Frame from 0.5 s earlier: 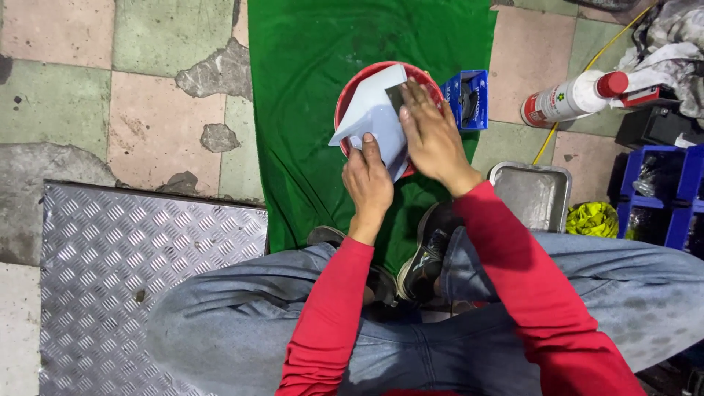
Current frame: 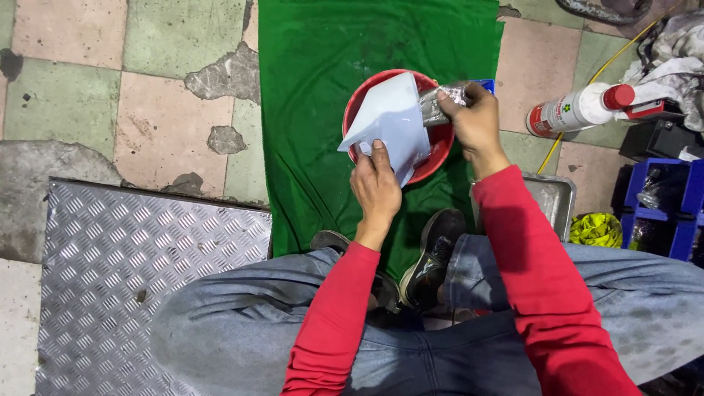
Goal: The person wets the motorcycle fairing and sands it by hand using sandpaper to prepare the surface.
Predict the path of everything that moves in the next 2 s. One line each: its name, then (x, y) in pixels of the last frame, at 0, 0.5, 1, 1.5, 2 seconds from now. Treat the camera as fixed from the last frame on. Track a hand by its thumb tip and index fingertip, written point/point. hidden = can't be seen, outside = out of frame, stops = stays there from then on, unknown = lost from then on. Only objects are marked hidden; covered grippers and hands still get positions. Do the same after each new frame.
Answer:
dark sandpaper piece: (441, 103) (437, 110) (440, 105) (438, 95) (433, 90)
right hand: (438, 94)/(448, 87) (418, 112)/(429, 106) (419, 105)/(430, 104) (417, 98)/(431, 97) (413, 93)/(430, 93)

